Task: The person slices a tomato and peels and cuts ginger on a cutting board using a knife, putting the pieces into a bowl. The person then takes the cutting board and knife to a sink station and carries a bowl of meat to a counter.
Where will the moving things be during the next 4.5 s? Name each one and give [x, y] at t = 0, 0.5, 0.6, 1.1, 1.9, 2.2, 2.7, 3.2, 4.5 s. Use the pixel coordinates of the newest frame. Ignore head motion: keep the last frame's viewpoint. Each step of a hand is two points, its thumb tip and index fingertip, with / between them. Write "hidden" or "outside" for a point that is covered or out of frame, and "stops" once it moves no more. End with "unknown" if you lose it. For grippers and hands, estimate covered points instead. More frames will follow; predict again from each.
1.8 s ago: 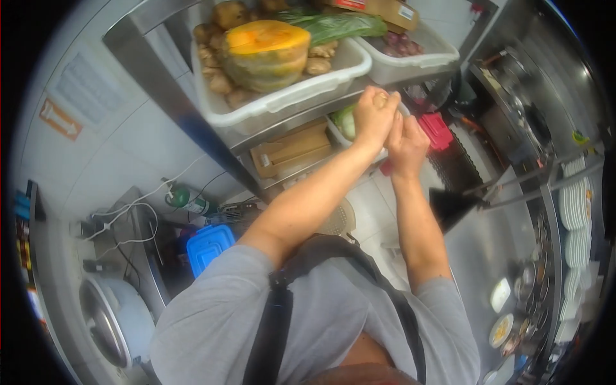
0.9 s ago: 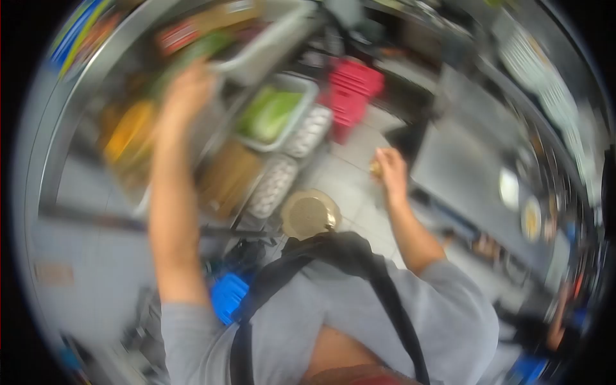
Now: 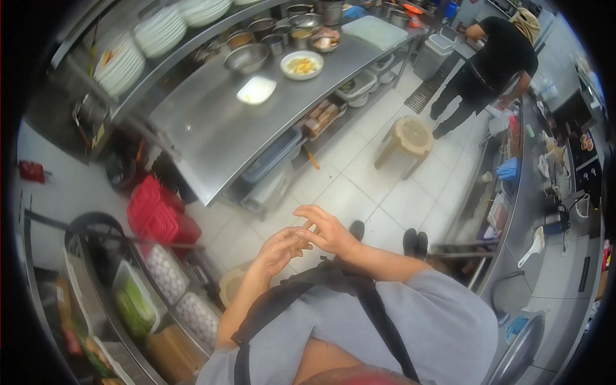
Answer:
small ginger piece: [304, 236] [377, 155] [386, 150] [457, 97] [475, 81] [474, 59] [461, 40] [437, 14] outside
left hand: [296, 230]/[304, 226] [380, 147]/[374, 149] [387, 142]/[383, 147] [459, 96]/[457, 96] [476, 81]/[475, 80] [476, 59]/[474, 59] [463, 39]/[459, 40] [435, 12]/[436, 15] outside
right hand: [303, 229]/[299, 212] [413, 224]/[414, 232] [417, 222]/[415, 231] [453, 180]/[452, 189] [498, 122]/[498, 125] [494, 107]/[495, 110] [486, 84]/[487, 87] [448, 36]/[449, 38] outside

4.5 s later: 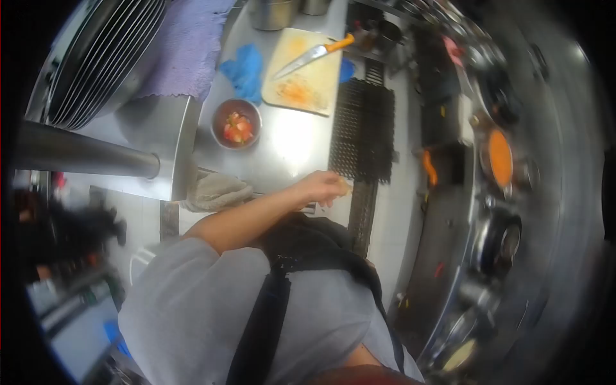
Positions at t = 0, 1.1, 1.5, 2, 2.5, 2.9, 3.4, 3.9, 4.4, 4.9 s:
small ginger piece: [342, 187] [311, 98] [300, 57] [304, 57] [314, 58] [317, 62] [320, 68] stops
chef's knife with orange handle: [314, 55] [314, 55] [314, 54] [324, 57] [312, 56] [310, 72] [316, 76] [315, 70] [308, 81] [325, 71]
left hand: [345, 195]/[344, 192] [307, 93]/[304, 97] [298, 54]/[291, 57] [299, 58]/[294, 57] [309, 57]/[306, 55] [317, 65]/[312, 62] [317, 68]/[314, 67] [314, 66]/[308, 66] [317, 70]/[314, 67] [315, 72]/[313, 69]
right hand: [354, 265]/[356, 266] [375, 82]/[373, 75] [334, 42]/[324, 40] [346, 52]/[331, 42] [350, 50]/[337, 44] [349, 65]/[335, 55] [353, 71]/[341, 64] [349, 65]/[338, 60] [347, 71]/[334, 63] [361, 69]/[351, 66]

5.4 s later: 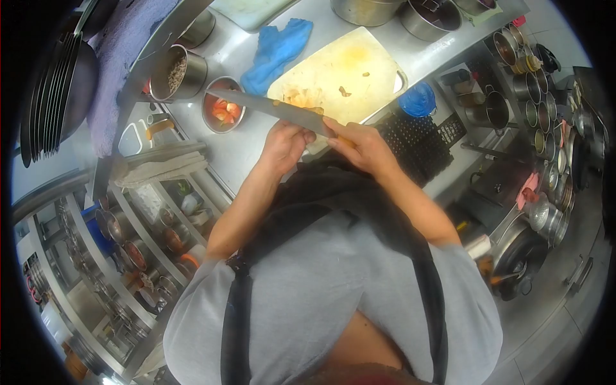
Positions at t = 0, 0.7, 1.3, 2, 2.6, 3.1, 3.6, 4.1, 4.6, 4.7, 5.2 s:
small ginger piece: [313, 116] [308, 112] [308, 114] [312, 111] [316, 112] [306, 118] [317, 112] [309, 111] [313, 118] [314, 115] [314, 132]
chef's knife with orange handle: [298, 116] [301, 112] [325, 107] [295, 117] [311, 111] [340, 113] [300, 114] [311, 117] [323, 112] [305, 120] [333, 131]
left hand: [303, 118]/[311, 110] [302, 117]/[306, 103] [300, 116]/[306, 104] [306, 114]/[307, 102] [312, 123]/[317, 106] [300, 125]/[305, 111] [307, 111]/[313, 102] [302, 116]/[308, 104] [305, 119]/[312, 109] [309, 121]/[315, 110] [309, 134]/[315, 126]
right hand: [333, 143]/[330, 120] [336, 139]/[334, 113] [350, 139]/[351, 120] [333, 142]/[331, 116] [343, 143]/[343, 119] [370, 144]/[370, 128] [338, 144]/[339, 119] [347, 147]/[347, 126] [355, 143]/[355, 125] [341, 147]/[341, 126] [362, 151]/[362, 136]

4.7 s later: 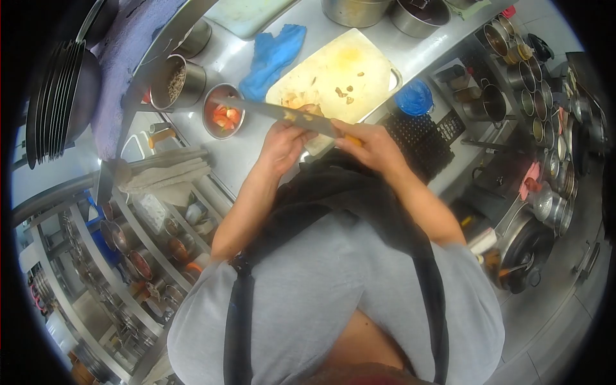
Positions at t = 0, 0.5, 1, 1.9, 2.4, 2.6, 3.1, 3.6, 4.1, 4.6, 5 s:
small ginger piece: [312, 115] [313, 131] [309, 116] [315, 125] [310, 115] [310, 117] [309, 117] [314, 116] [313, 121] [306, 117] [310, 116]
chef's knife with orange handle: [302, 119] [331, 129] [314, 106] [312, 123] [303, 120] [297, 122] [338, 101] [298, 122] [327, 110] [340, 101] [307, 107]
left hand: [306, 121]/[312, 110] [308, 133]/[313, 125] [301, 114]/[308, 106] [308, 126]/[314, 117] [308, 122]/[312, 113] [305, 122]/[306, 110] [304, 120]/[312, 107] [307, 123]/[308, 110] [308, 125]/[313, 116] [300, 120]/[307, 109] [304, 116]/[308, 105]
right hand: [339, 143]/[338, 123] [360, 148]/[360, 133] [343, 134]/[344, 117] [344, 145]/[343, 129] [340, 143]/[338, 123] [332, 144]/[331, 123] [364, 131]/[365, 119] [337, 146]/[335, 124] [354, 139]/[355, 123] [363, 132]/[364, 121] [340, 136]/[341, 116]

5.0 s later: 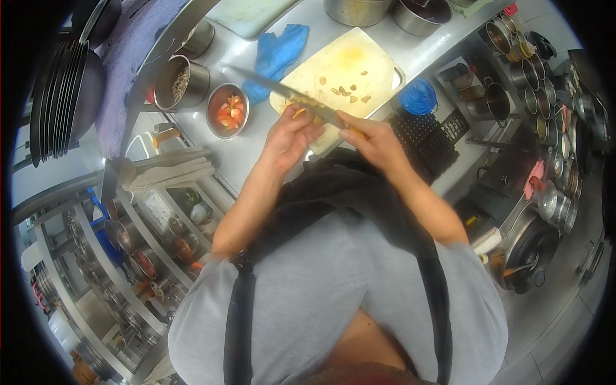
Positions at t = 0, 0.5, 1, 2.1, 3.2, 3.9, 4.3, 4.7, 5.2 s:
chef's knife with orange handle: [310, 105] [293, 115] [322, 102] [302, 110] [329, 105] [306, 121] [341, 112] [301, 122] [335, 121]
left hand: [308, 114]/[312, 104] [302, 108]/[309, 100] [301, 111]/[306, 101] [298, 112]/[303, 103] [300, 115]/[304, 103] [302, 115]/[306, 107] [300, 123]/[305, 114] [301, 114]/[306, 105] [297, 122]/[306, 113]
right hand: [343, 134]/[344, 115] [330, 141]/[332, 116] [351, 129]/[351, 112] [339, 139]/[338, 116] [355, 135]/[356, 119] [344, 144]/[342, 122] [372, 140]/[373, 127] [339, 146]/[337, 121] [362, 139]/[361, 125]

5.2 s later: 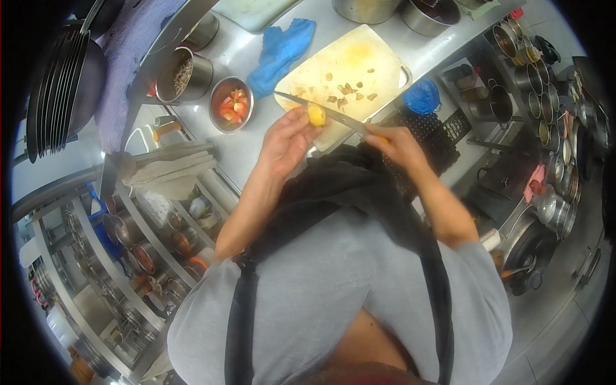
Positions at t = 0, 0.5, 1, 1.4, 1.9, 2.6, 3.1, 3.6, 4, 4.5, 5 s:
small ginger piece: [317, 116] [316, 109] [309, 116] [316, 114] [313, 67] stops
chef's knife with orange handle: [342, 118] [304, 118] [336, 115] [332, 111] [386, 103] [411, 119] [370, 122] [372, 124] [379, 129] [345, 138] [354, 127]
bunch of ginger peels: [348, 91] [348, 91] [348, 91] [348, 91] [348, 91] [358, 91] [340, 98] [345, 104] [348, 102] [320, 113] [271, 156]
left hand: [305, 119]/[313, 109] [301, 107]/[306, 101] [298, 113]/[305, 108] [313, 117]/[316, 101] [313, 74]/[309, 64] [346, 103]/[345, 83] [335, 103]/[338, 91] [338, 106]/[337, 94] [338, 100]/[327, 87] [305, 100]/[291, 92] [257, 146]/[262, 133]
right hand: [369, 137]/[367, 123] [342, 141]/[339, 116] [361, 137]/[361, 120] [359, 137]/[360, 119] [400, 128]/[407, 109] [427, 150]/[432, 132] [386, 149]/[390, 139] [387, 155]/[387, 145] [386, 150]/[386, 133] [358, 157]/[352, 136] [386, 153]/[379, 134]

